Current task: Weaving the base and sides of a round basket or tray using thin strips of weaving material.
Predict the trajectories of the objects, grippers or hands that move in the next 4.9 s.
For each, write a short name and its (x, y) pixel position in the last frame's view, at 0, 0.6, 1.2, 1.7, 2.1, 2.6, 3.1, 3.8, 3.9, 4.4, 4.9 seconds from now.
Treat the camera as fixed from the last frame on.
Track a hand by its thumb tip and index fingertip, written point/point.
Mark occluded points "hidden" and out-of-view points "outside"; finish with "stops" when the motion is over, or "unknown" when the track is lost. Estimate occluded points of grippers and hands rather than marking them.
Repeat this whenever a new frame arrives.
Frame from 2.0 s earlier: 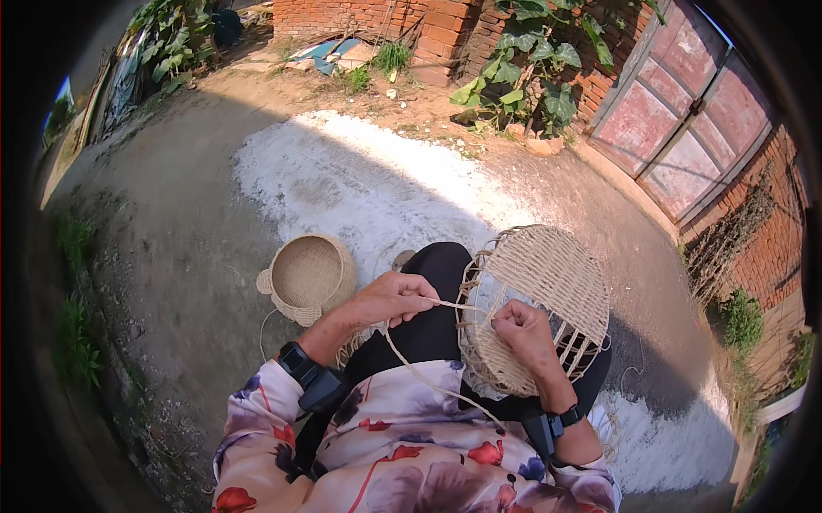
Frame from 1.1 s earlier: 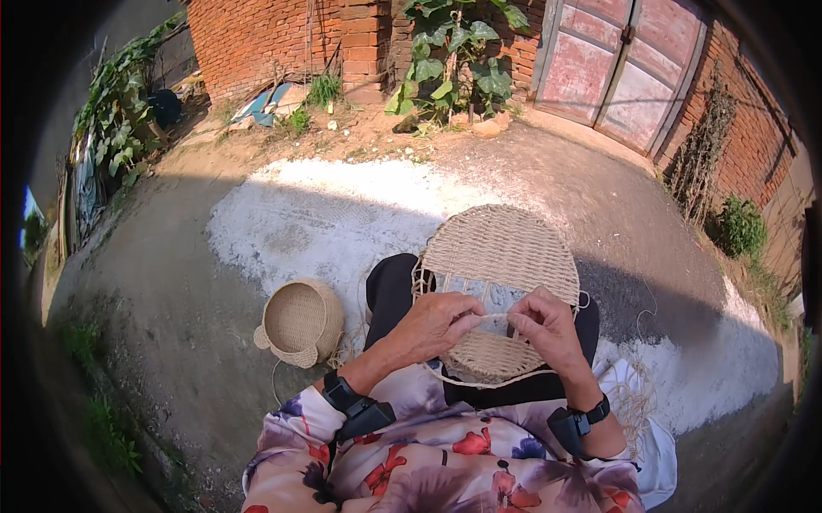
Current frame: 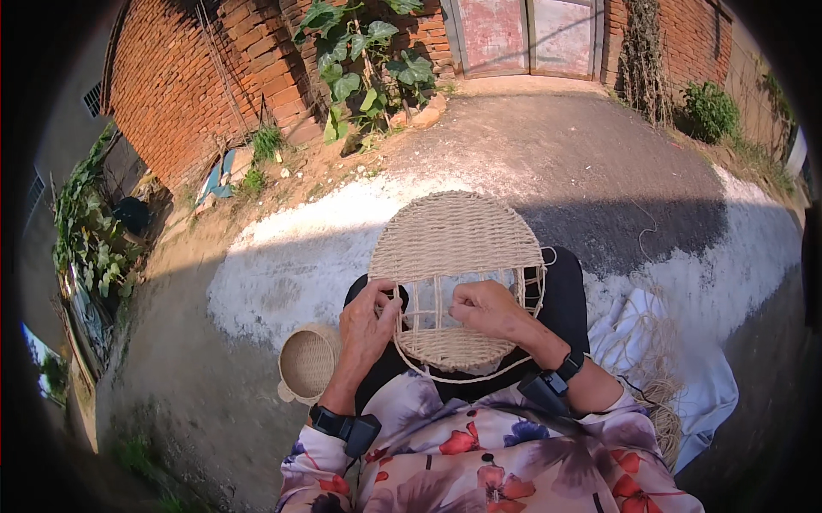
beige weaving cord: (426, 313) (548, 305) (491, 301) (461, 322) (509, 312) (522, 271) (514, 315) (553, 321) (553, 323) (537, 319) (529, 317)
left hand: (396, 302)/(389, 284) (442, 301)/(440, 291) (457, 320)/(455, 314) (454, 325)/(453, 321) (481, 316)/(483, 308) (503, 312)/(499, 309) (502, 323)/(504, 318) (526, 312)/(534, 307) (526, 314)/(535, 309) (525, 309)/(540, 296) (520, 316)/(544, 300)
right hand: (455, 311)/(464, 313) (619, 292)/(618, 302) (518, 285)/(503, 281) (471, 302)/(471, 292) (533, 299)/(533, 290) (513, 285)/(510, 284) (524, 305)/(523, 275) (576, 335)/(577, 335) (577, 337)/(578, 337) (540, 335)/(548, 332) (528, 330)/(537, 329)

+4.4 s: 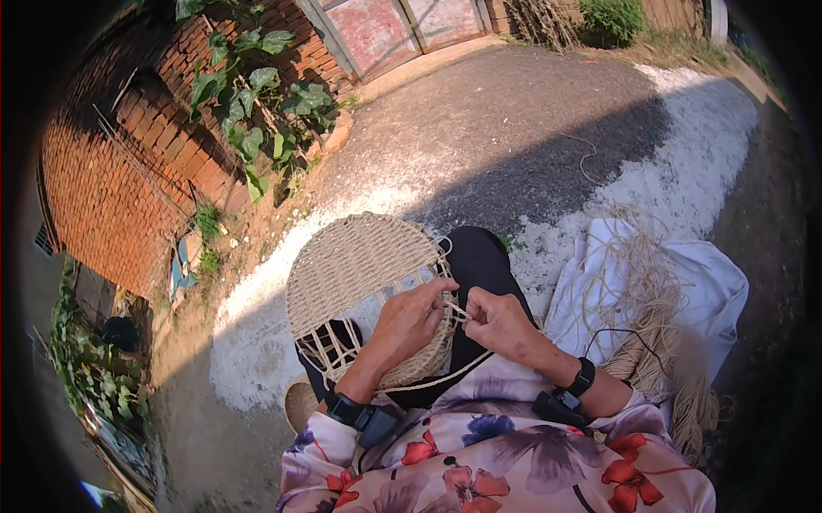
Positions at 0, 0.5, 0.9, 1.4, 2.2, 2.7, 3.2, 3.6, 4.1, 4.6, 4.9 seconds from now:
beige weaving cord: (459, 310) (453, 310) (450, 309) (460, 306) (454, 296) (434, 298) (457, 310) (452, 309) (457, 310) (456, 312) (454, 299)
left hand: (440, 306)/(452, 287) (443, 312)/(463, 287) (441, 314)/(466, 283) (440, 311)/(461, 287) (443, 308)/(465, 286) (432, 296)/(439, 266) (435, 301)/(441, 283) (439, 304)/(447, 287) (442, 312)/(458, 286) (447, 309)/(466, 273) (443, 307)/(460, 273)
right hand: (469, 324)/(476, 318) (457, 322)/(465, 318) (458, 321)/(464, 316) (472, 313)/(477, 307) (454, 321)/(461, 313) (438, 308)/(446, 302) (472, 312)/(472, 308) (468, 320)/(470, 321) (463, 318)/(468, 313) (459, 321)/(462, 316) (464, 300)/(462, 298)

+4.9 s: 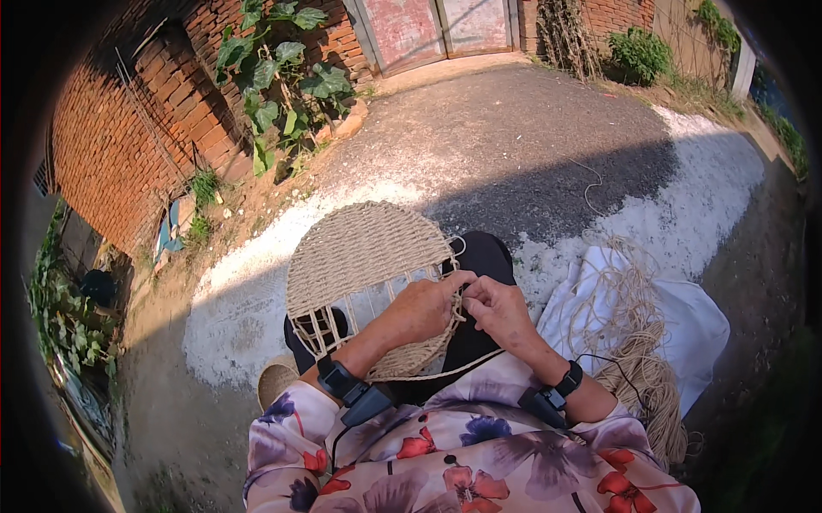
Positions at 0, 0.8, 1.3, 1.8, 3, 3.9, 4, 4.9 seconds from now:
beige weaving cord: (460, 300) (459, 300) (417, 308) (415, 310) (422, 308) (421, 311) (420, 311) (413, 317)
left hand: (448, 306)/(470, 275) (416, 321)/(437, 277) (404, 327)/(408, 295) (404, 330)/(405, 323) (402, 327)/(397, 328) (403, 332)/(401, 323) (404, 332)/(403, 323) (409, 329)/(407, 331)
right hand: (470, 302)/(468, 300) (470, 305)/(470, 299) (432, 326)/(431, 316) (421, 305)/(424, 302) (449, 294)/(444, 296) (449, 317)/(447, 312) (447, 319)/(445, 314) (434, 322)/(424, 316)

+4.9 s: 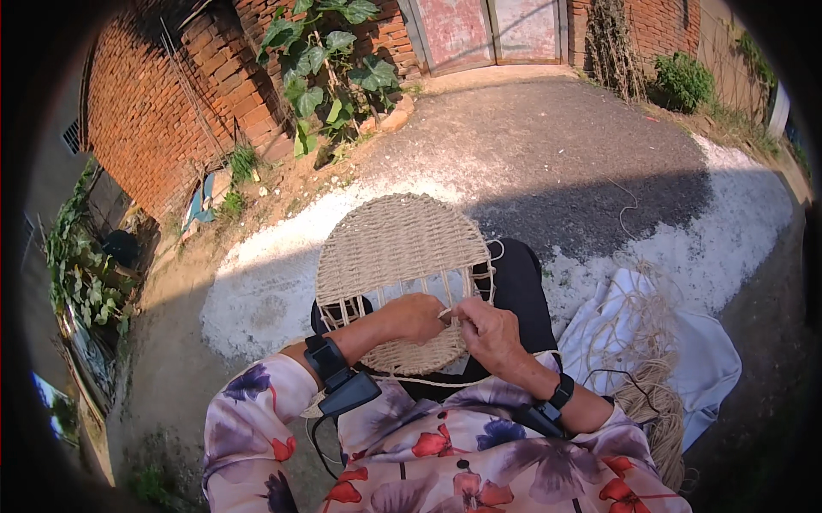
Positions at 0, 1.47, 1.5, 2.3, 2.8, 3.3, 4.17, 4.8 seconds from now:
beige weaving cord: (447, 313) (464, 312) (467, 312) (479, 306) (459, 324) (433, 327) (451, 324) (450, 318)
left hand: (440, 325)/(438, 326) (446, 339)/(444, 335) (446, 339)/(445, 334) (448, 342)/(445, 330) (428, 329)/(425, 325) (425, 331)/(425, 322) (444, 329)/(441, 325) (443, 327)/(440, 324)
right hand: (468, 321)/(460, 313) (488, 319)/(491, 313) (487, 320)/(490, 314) (502, 307)/(508, 305) (485, 315)/(494, 318) (449, 329)/(444, 314) (458, 315)/(467, 330) (457, 319)/(459, 325)

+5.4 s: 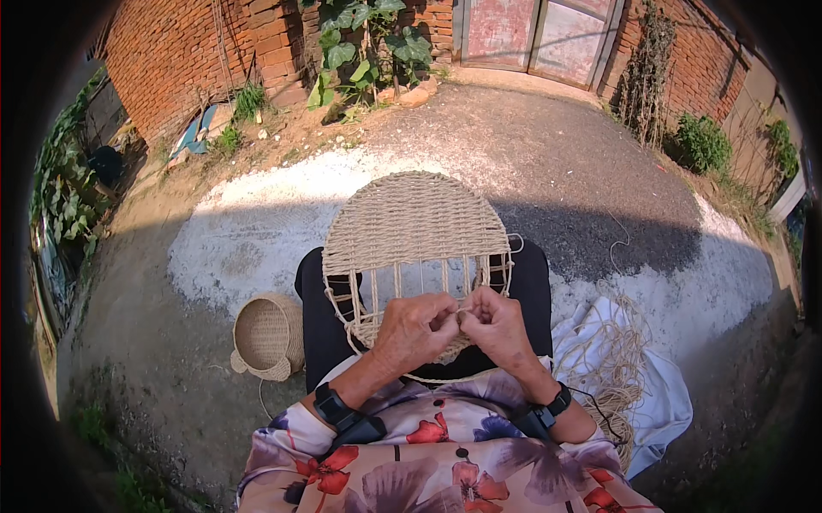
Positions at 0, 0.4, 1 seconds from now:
beige weaving cord: (460, 312) (435, 304) (450, 306)
left hand: (453, 317)/(451, 312) (408, 291)/(410, 295) (443, 301)/(445, 307)

